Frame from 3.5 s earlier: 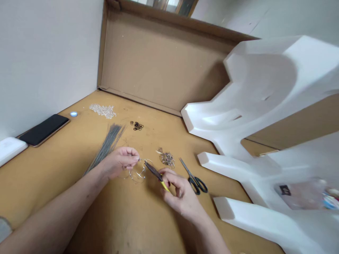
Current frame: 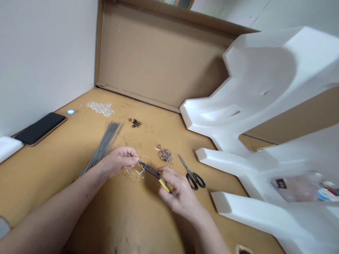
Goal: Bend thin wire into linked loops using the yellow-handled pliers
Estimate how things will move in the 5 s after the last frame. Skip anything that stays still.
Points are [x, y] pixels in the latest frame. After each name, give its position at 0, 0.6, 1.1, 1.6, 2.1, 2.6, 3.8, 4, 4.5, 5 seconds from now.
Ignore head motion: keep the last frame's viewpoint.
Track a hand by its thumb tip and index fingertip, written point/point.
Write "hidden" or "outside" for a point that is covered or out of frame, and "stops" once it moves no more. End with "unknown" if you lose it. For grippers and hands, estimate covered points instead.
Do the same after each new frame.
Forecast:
thin beaded wire loop: [135, 171] [135, 171] [135, 171] [135, 173] [128, 189] [133, 184] [147, 176] [148, 177] [140, 180] [137, 181]
left hand: [142, 158]/[134, 161] [142, 158]/[135, 160] [143, 159]/[135, 161] [141, 162]/[135, 163] [136, 178]/[132, 178] [140, 174]/[135, 174] [147, 174]/[146, 179] [148, 173]/[145, 176] stops
right hand: [163, 182]/[169, 189] [162, 183]/[169, 189] [162, 182]/[170, 189] [165, 181]/[171, 190] [165, 182]/[166, 198] [169, 178]/[171, 191] [153, 176]/[153, 180] [152, 174]/[153, 180] [151, 177]/[151, 182] [149, 175]/[150, 181]

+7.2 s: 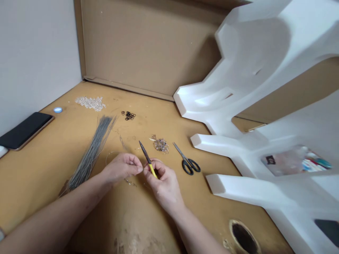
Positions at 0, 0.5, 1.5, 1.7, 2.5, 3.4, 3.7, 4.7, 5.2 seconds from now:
yellow-handled pliers: [149, 162] [151, 161] [150, 162] [152, 160] [151, 163] [149, 161] [156, 159] stops
thin beaded wire loop: [132, 179] [133, 180] [133, 180] [134, 178] [136, 176] [136, 180] [143, 178] [144, 173] [144, 175]
left hand: [143, 168]/[139, 170] [143, 168]/[140, 169] [143, 168]/[140, 169] [143, 167]/[141, 168] [141, 165]/[141, 167] [145, 169]/[139, 170] [152, 169]/[145, 169] [149, 161]/[146, 165] [148, 165]/[144, 166]
right hand: [145, 169]/[146, 175] [146, 168]/[147, 174] [147, 167]/[149, 176] [146, 165]/[150, 173] [147, 166]/[150, 176] [147, 170]/[150, 173] [153, 167]/[157, 171] stops

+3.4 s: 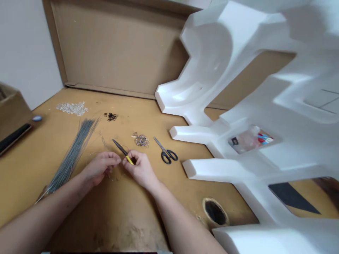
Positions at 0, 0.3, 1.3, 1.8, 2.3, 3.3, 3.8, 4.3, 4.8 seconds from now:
yellow-handled pliers: [126, 154] [132, 150] [133, 150] [132, 151] [133, 150] [136, 153] [133, 154] stops
thin beaded wire loop: [114, 172] [121, 169] [121, 164] [121, 166] [122, 165] [117, 157] stops
left hand: [122, 160]/[117, 163] [128, 160]/[123, 161] [125, 153]/[123, 157] [124, 156]/[122, 158] [124, 156]/[122, 158] [118, 150]/[113, 150] [114, 145]/[110, 148] stops
right hand: [125, 161]/[127, 164] [130, 158]/[133, 161] [131, 156]/[133, 160] [129, 157]/[132, 161] [129, 157]/[131, 160] [133, 157]/[143, 163] [130, 158]/[141, 163] stops

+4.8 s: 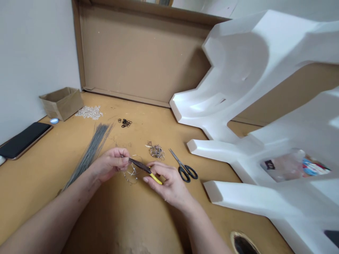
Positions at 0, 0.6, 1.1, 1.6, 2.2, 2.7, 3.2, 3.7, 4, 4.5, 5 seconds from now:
thin beaded wire loop: [130, 171] [129, 172] [129, 172] [129, 171] [130, 171] [129, 175] [129, 173] [129, 166] stops
left hand: [131, 159]/[126, 161] [131, 158]/[126, 161] [132, 157]/[127, 161] [131, 158]/[126, 161] [132, 157]/[126, 160] [131, 162]/[126, 164] [133, 169]/[129, 169] [132, 156]/[127, 158] [131, 151]/[126, 154] [129, 155]/[128, 156] [127, 155]/[130, 159]
right hand: [144, 176]/[156, 183] [145, 175]/[155, 182] [144, 174]/[155, 183] [143, 176]/[153, 183] [145, 173]/[144, 170] [145, 175]/[143, 173] [142, 175]/[142, 177] [147, 171]/[148, 173] [143, 170]/[146, 176] [145, 168]/[142, 178] [148, 169]/[144, 180]

